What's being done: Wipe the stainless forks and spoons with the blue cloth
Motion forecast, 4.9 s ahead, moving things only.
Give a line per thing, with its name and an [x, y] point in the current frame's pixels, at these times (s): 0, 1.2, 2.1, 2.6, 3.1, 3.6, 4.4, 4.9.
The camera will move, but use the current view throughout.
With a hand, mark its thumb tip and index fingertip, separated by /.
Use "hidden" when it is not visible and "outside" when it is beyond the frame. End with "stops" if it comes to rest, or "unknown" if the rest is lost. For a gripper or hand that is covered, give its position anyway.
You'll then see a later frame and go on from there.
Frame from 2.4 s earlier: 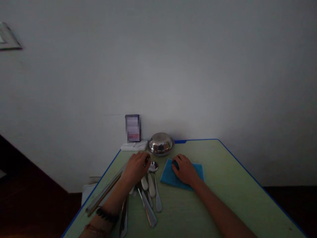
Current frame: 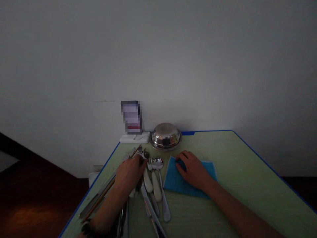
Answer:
small white-handled fork: [155, 180] [155, 180] [155, 180] [155, 180] [154, 180] [152, 176] [149, 174] [149, 168]
round-bowled steel spoon: [162, 186] [162, 186] [162, 186] [162, 186] [162, 186] [162, 186] [159, 192] [155, 185]
steel table knife: [149, 205] [149, 205] [149, 205] [149, 205] [149, 205] [149, 205] [143, 215] [131, 182]
small steel spoon: [143, 157] [135, 149] [177, 146] [167, 155] [135, 154] hidden hidden hidden
left hand: [147, 159]/[143, 164] [137, 147]/[141, 156] [175, 148]/[174, 151] [164, 157]/[160, 163] [139, 160]/[133, 165] unknown
right hand: [178, 163]/[176, 161] [178, 164]/[176, 162] [181, 145]/[183, 150] [176, 153]/[179, 157] [155, 182]/[162, 183] [144, 181]/[157, 181] [143, 215]/[152, 184] [136, 194]/[150, 188]

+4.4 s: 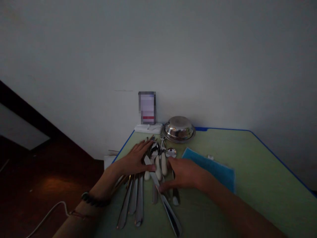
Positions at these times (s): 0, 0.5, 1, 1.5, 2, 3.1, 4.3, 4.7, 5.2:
small white-handled fork: [163, 161] [161, 156] [163, 154] stops
round-bowled steel spoon: [174, 177] [169, 170] [176, 175] [179, 177] [180, 179] [180, 167] [178, 155] stops
steel table knife: [161, 193] [150, 163] [150, 169] [150, 169] [150, 169] [154, 181] [147, 194] stops
left hand: [155, 167]/[154, 142] [152, 158]/[146, 140] [157, 164]/[156, 144] [154, 154]/[154, 143] [142, 147]/[141, 141] [159, 167]/[158, 145] [136, 138]/[139, 139] [142, 146]/[139, 147] [136, 156]/[133, 157]
right hand: [160, 193]/[166, 169] [153, 175]/[164, 173] [164, 173]/[170, 172] [162, 166]/[163, 160] [166, 162]/[166, 156] [175, 180]/[179, 172] [154, 179]/[148, 165] [155, 176]/[153, 166] [155, 176]/[153, 166]

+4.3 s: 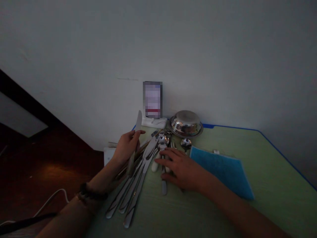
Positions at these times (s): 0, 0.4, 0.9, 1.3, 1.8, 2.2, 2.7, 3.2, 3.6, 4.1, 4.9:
blue cloth: [222, 172] [222, 172] [222, 172] [222, 172] [222, 172] [222, 172] [222, 172] [222, 172] [222, 172] [222, 172] [245, 133]
small white-handled fork: [175, 151] [175, 151] [175, 151] [177, 156] [179, 163] [173, 163] [189, 149] [219, 154] [216, 149] [197, 115] [204, 120]
steel table knife: [135, 142] hidden hidden hidden hidden hidden hidden [132, 151] stops
left hand: [143, 131]/[145, 133] [148, 140]/[144, 141] [141, 150]/[138, 151] [139, 153]/[138, 149] [155, 146]/[149, 141] unknown
right hand: [163, 177]/[156, 161] [164, 174]/[161, 162] [164, 174]/[160, 162] [166, 170]/[163, 151] [174, 169]/[174, 156] [171, 172]/[169, 155] [193, 153]/[195, 152] [225, 155]/[223, 154] [225, 151]/[222, 149] [216, 137]/[213, 135] [235, 120]/[232, 121]

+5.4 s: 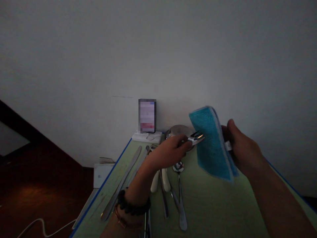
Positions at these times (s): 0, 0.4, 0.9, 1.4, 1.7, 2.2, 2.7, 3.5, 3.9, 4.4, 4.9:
blue cloth: [213, 142] [204, 144] [200, 133] [217, 122] [238, 128] outside [278, 128] [276, 156] [272, 121] [272, 163] [270, 123]
small white-handled fork: [191, 140] [190, 134] [185, 132] [205, 130] [227, 136] [259, 135] [258, 142] [255, 155] [248, 144] [251, 156] [253, 149]
left hand: [192, 143]/[190, 152] [192, 139]/[197, 143] [186, 132]/[184, 144] [209, 135]/[206, 147] [234, 140]/[220, 156] [266, 151]/[251, 169] [279, 177]/[262, 181] [264, 158]/[249, 153] [250, 144]/[238, 143] [260, 161]/[244, 156] [262, 154]/[239, 174]
right hand: [225, 122]/[209, 134] [200, 131]/[199, 126] [200, 123]/[196, 120] [224, 116]/[228, 107] [244, 120]/[240, 129] outside/[297, 104] [284, 133]/[260, 127] [272, 149]/[262, 150] [288, 114]/[252, 115] [272, 162]/[257, 158] [274, 120]/[249, 130]

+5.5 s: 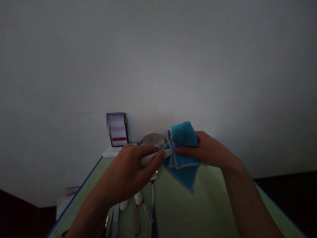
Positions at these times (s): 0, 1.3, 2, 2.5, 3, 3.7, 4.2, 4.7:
blue cloth: [182, 152] [179, 134] [180, 153] [182, 136] [186, 163] [179, 169] [169, 126] [161, 147]
small white-handled fork: [164, 154] [162, 147] [158, 152] [169, 151] [161, 160] [154, 160] [153, 144] [140, 146]
left hand: [166, 155]/[158, 168] [162, 151]/[157, 162] [162, 155]/[151, 171] [168, 148]/[164, 166] [162, 151]/[155, 170] [154, 149]/[149, 166] [147, 140]/[147, 156] [138, 136]/[139, 148]
right hand: [177, 151]/[178, 152] [178, 129]/[182, 143] [174, 150]/[179, 156] [180, 132]/[181, 141] [177, 157]/[179, 160] [171, 164]/[169, 163] [159, 128]/[166, 134] [153, 146]/[159, 149]

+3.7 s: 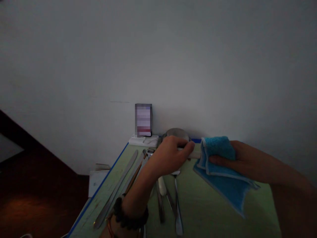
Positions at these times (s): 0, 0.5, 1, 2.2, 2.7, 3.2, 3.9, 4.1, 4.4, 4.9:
blue cloth: [222, 169] [207, 120] [193, 141] [211, 148] [205, 151] [248, 132] [212, 189] [201, 177] [210, 183] [216, 158]
small white-handled fork: [193, 154] [188, 137] [172, 137] [182, 140] [178, 149] [186, 148] [182, 158] [183, 158] [192, 158] [192, 148]
left hand: [194, 143]/[187, 159] [182, 132]/[180, 149] [171, 127]/[170, 139] [190, 137]/[179, 151] [190, 149]/[181, 155] [184, 148]/[176, 152] [187, 157]/[180, 164] [189, 155]/[182, 162] [195, 157]/[186, 164] [200, 142]/[194, 154]
right hand: [212, 162]/[207, 160] [196, 121]/[201, 129] [185, 139]/[190, 144] [201, 140]/[204, 147] [205, 163]/[194, 142] [259, 125]/[234, 121] [217, 173]/[193, 155] [205, 168]/[190, 146] [199, 167]/[198, 167] [218, 138]/[221, 152]

